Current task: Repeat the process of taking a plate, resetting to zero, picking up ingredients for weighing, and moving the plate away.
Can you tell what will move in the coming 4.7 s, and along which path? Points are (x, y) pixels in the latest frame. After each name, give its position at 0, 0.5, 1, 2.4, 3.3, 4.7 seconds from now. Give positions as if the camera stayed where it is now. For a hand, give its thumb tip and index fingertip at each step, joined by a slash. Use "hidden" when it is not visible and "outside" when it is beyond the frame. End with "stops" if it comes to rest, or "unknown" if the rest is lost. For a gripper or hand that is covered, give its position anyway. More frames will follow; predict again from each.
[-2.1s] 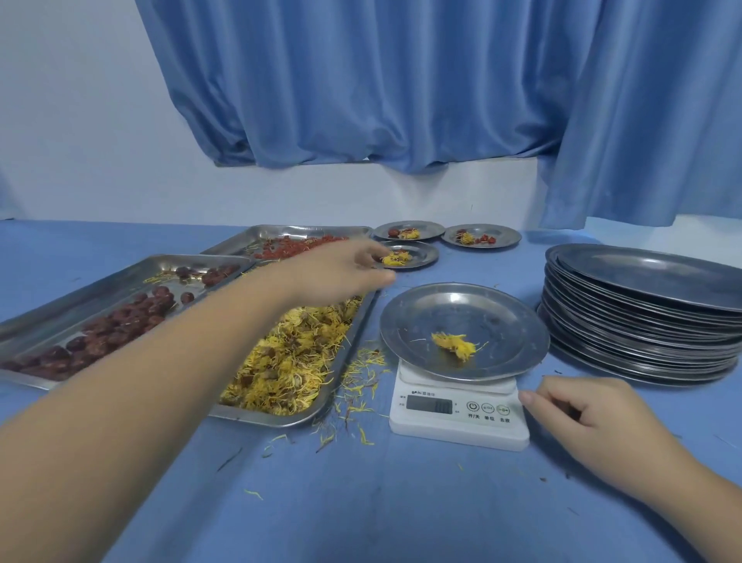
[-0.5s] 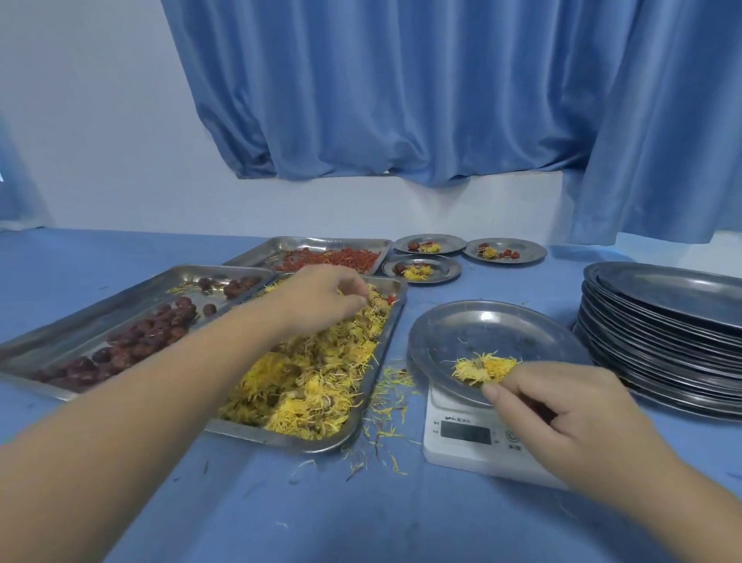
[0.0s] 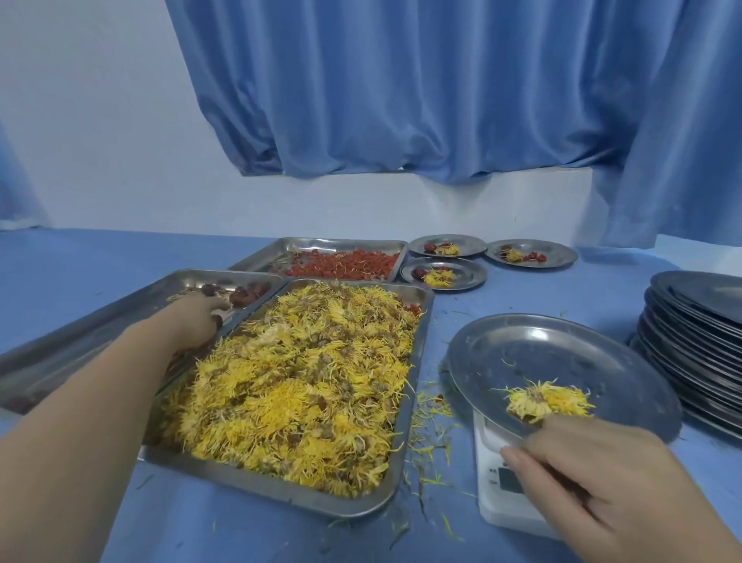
dark red date: hidden hidden (391, 308) (499, 364) (499, 364) (504, 368)

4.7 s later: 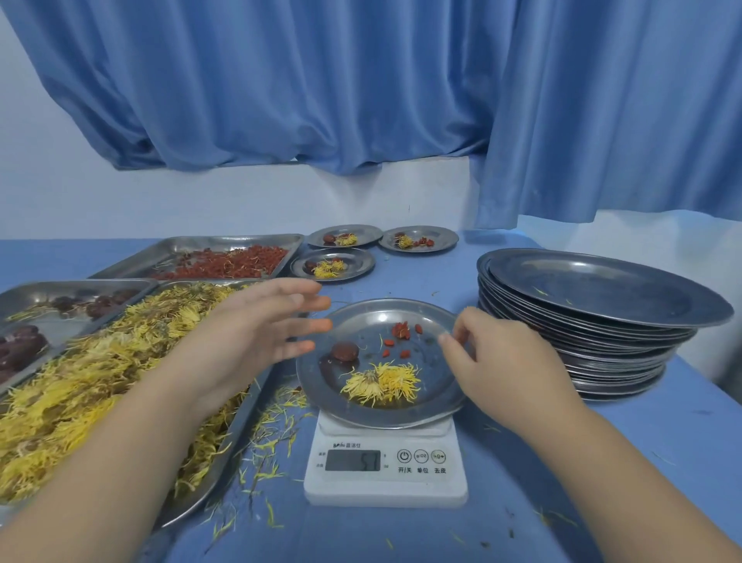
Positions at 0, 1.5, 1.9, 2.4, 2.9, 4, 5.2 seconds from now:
round steel plate: (384, 361) (415, 272) (410, 270) (416, 272) stops
round steel plate: (609, 288) (609, 288) (609, 288) (609, 288) (609, 288) (563, 281) (585, 274)
yellow dried chrysanthemum: (398, 381) (404, 278) stops
pale yellow dried chrysanthemum: (364, 385) (386, 277) stops
dark red date: (344, 353) (395, 267) (392, 266) (398, 266) stops
pinch of red goji berries: (401, 335) (423, 272) (419, 272) (424, 273) stops
left hand: (303, 298)/(322, 287) (218, 282)/(255, 267) (221, 283)/(256, 267) (274, 299)/(303, 293) (297, 317)/(322, 322) (293, 324)/(325, 325) (298, 323)/(327, 328)
right hand: (442, 327)/(461, 344) (434, 282)/(450, 271) (422, 283)/(432, 270) (382, 293)/(380, 287) (539, 312)/(547, 309) (567, 305)/(561, 303) (563, 271)/(571, 260)

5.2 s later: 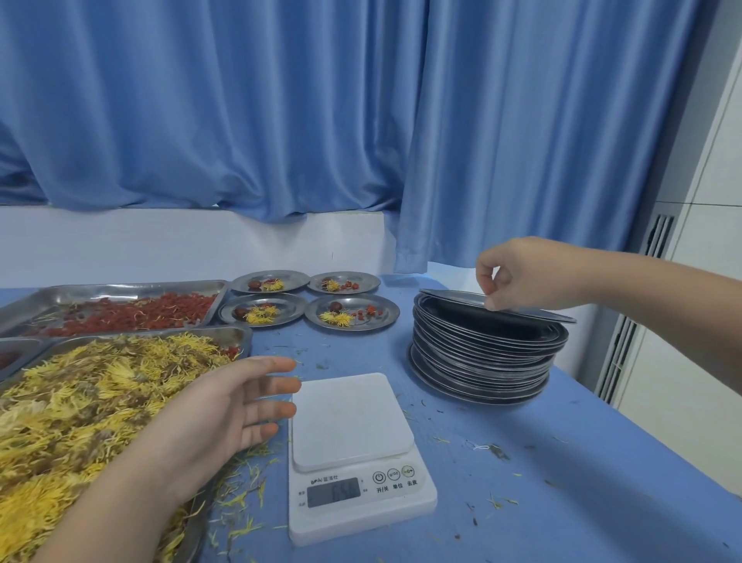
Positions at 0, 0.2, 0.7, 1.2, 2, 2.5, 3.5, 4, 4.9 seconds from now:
round steel plate: (496, 305) (497, 300) (483, 301) (359, 346) (353, 398) stops
left hand: (274, 363)/(296, 366) (274, 363)/(297, 367) (275, 365)/(299, 367) (199, 340)/(210, 332) (218, 341)/(226, 337) (235, 351)/(249, 346) (255, 365)/(273, 365) (277, 373)/(283, 364) (35, 532)/(62, 462)
right hand: (483, 303)/(489, 295) (482, 290)/(491, 284) (499, 296)/(504, 303) (429, 367)/(428, 392) (421, 458)/(409, 452) (443, 477)/(459, 479) (421, 494)/(420, 470) (404, 408)/(449, 435) (408, 444)/(448, 467)

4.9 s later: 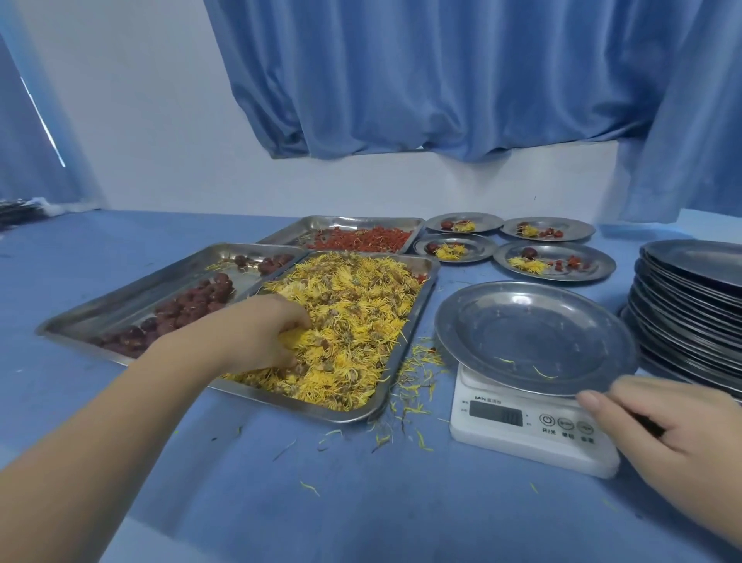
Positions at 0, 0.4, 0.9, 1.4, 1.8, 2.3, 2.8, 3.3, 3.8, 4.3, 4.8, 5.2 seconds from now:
round yellow dried chrysanthemum: (294, 337) (293, 307) (333, 280) (505, 295) (520, 334) stops
dark red date: hidden hidden hidden hidden hidden hidden hidden hidden (295, 243) (461, 293) (513, 309) (513, 309)
left hand: (299, 357)/(312, 323) (310, 323)/(310, 294) (343, 282)/(331, 300) (516, 297)/(527, 280) (528, 304)/(531, 288) (403, 280)/(416, 280) (232, 241)/(236, 251) (215, 301)/(233, 302) (300, 248)/(309, 230) (463, 300)/(481, 289) (441, 256)/(447, 251) (381, 221)/(382, 220)
right hand: (589, 393)/(642, 439) (593, 390)/(657, 439) (591, 383)/(673, 434) (630, 365)/(699, 418) (627, 364)/(709, 416) (554, 359)/(578, 395) (392, 359)/(392, 359) (394, 349)/(394, 363) (499, 289)/(482, 304) (602, 266)/(586, 274) (557, 191)/(539, 199) (502, 207)/(496, 197)

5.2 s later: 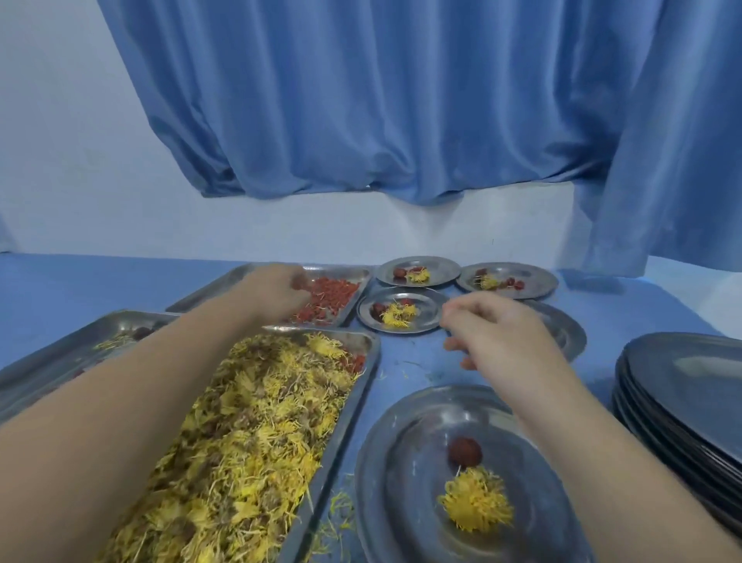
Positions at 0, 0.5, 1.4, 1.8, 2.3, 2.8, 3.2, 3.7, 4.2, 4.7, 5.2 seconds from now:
pinch of red goji berries: hidden hidden hidden hidden (327, 279) (435, 365) (500, 454) (489, 450) stops
left hand: (305, 293)/(309, 290) (325, 316)/(320, 318) (323, 308)/(326, 311) (322, 303)/(324, 299) (329, 283)/(327, 278) (440, 366)/(439, 356) (507, 414)/(524, 414) (489, 399)/(501, 399) (496, 387)/(493, 390) (457, 402)/(479, 396) (364, 400)/(380, 398)
right hand: (440, 306)/(431, 294) (452, 305)/(444, 296) (458, 307)/(448, 299) (462, 311)/(452, 306) (458, 306)/(452, 312) (511, 346)/(502, 366) (620, 559)/outside (647, 533)/(637, 556) (640, 538)/(630, 560) (635, 533)/(625, 557) (631, 514)/(653, 560)

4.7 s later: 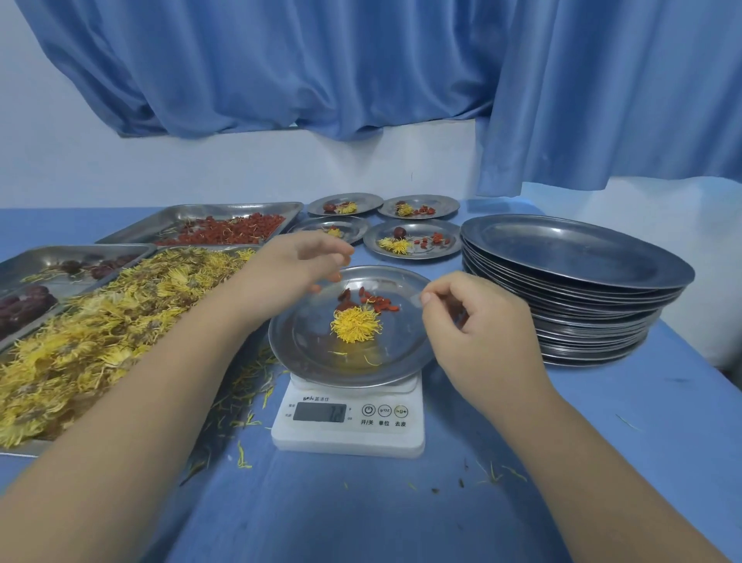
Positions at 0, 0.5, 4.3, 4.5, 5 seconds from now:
round steel plate: (355, 325) (355, 325) (482, 205) stops
round yellow dried chrysanthemum: (356, 324) (356, 324) (450, 201) (473, 204) (473, 204)
left hand: (341, 255)/(356, 249) (272, 260)/(285, 257) (211, 165)/(256, 156) (242, 158)/(265, 149) (318, 234)/(338, 228)
right hand: (431, 298)/(424, 311) (443, 303)/(452, 326) (440, 199)/(453, 197) (407, 202)/(408, 195) (430, 310)/(403, 288)

